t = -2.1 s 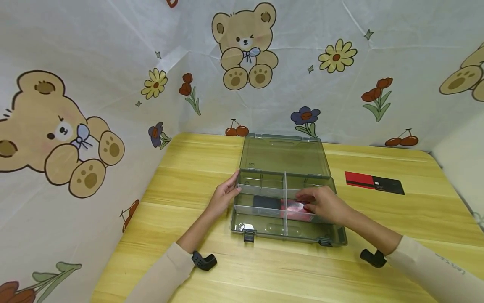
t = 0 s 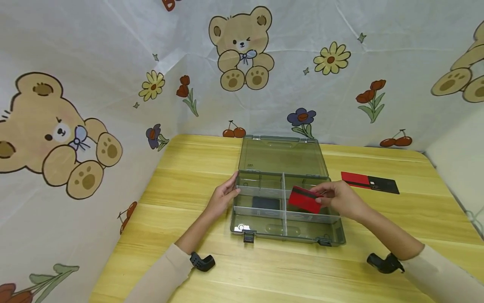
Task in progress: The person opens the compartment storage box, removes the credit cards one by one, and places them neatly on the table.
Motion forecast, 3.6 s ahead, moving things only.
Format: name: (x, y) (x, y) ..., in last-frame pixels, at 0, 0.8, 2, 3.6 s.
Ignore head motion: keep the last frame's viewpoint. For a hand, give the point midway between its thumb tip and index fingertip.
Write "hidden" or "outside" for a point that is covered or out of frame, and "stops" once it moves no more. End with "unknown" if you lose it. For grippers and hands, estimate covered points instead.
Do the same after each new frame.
red card with black stripe: (305, 199) (321, 191) (348, 185) (365, 195)
right hand: (318, 198) (333, 187) (366, 186) (385, 194)

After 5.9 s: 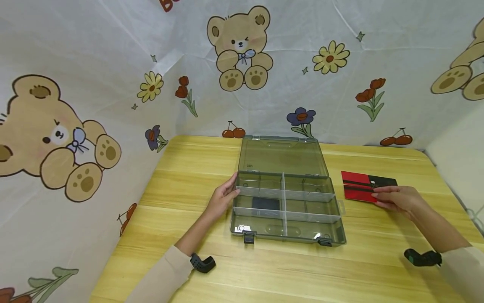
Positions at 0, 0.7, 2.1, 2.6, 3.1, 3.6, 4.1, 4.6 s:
right hand: (377, 192) (378, 192) (378, 194) (377, 198) (379, 203) stops

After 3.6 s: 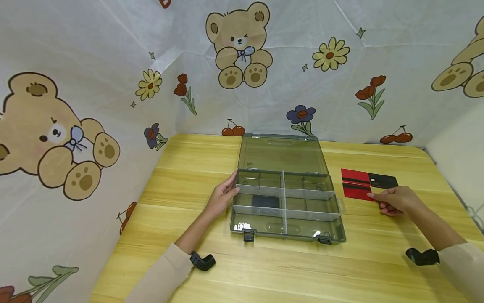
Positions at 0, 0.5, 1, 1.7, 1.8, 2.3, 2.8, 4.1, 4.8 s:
right hand: (379, 200) (376, 201) (376, 201) (369, 185) (362, 181) (319, 178) (295, 180) (268, 185) (260, 185)

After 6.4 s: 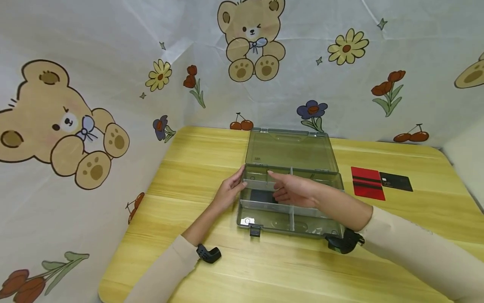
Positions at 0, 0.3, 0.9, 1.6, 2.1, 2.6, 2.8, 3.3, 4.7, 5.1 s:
black card with magnetic stripe: (263, 198) (264, 198) (258, 197) (256, 197) (255, 197) (255, 195) (255, 195) (254, 195) (258, 190) (264, 189)

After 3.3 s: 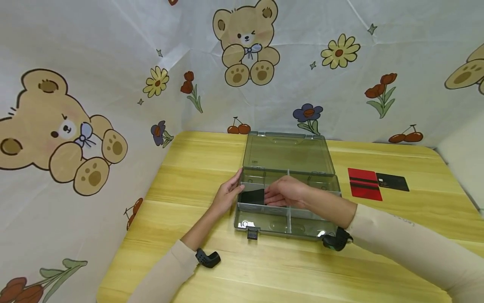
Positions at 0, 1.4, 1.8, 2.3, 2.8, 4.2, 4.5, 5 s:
black card with magnetic stripe: (251, 198) (256, 193) (261, 191) (278, 187) (292, 192) (329, 203) (337, 204) (350, 203)
right hand: (269, 192) (268, 187) (276, 185) (294, 182) (309, 186) (348, 201) (358, 203) (371, 201)

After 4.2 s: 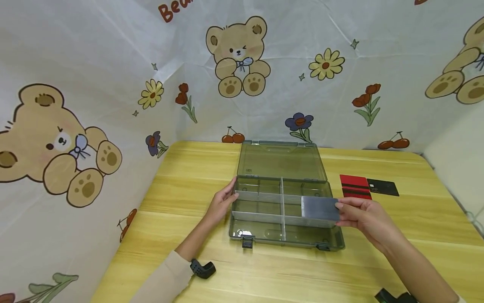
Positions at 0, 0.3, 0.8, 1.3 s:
black card with magnetic stripe: (321, 208) (328, 209) (341, 208) (365, 203)
right hand: (339, 206) (348, 207) (361, 205) (387, 204)

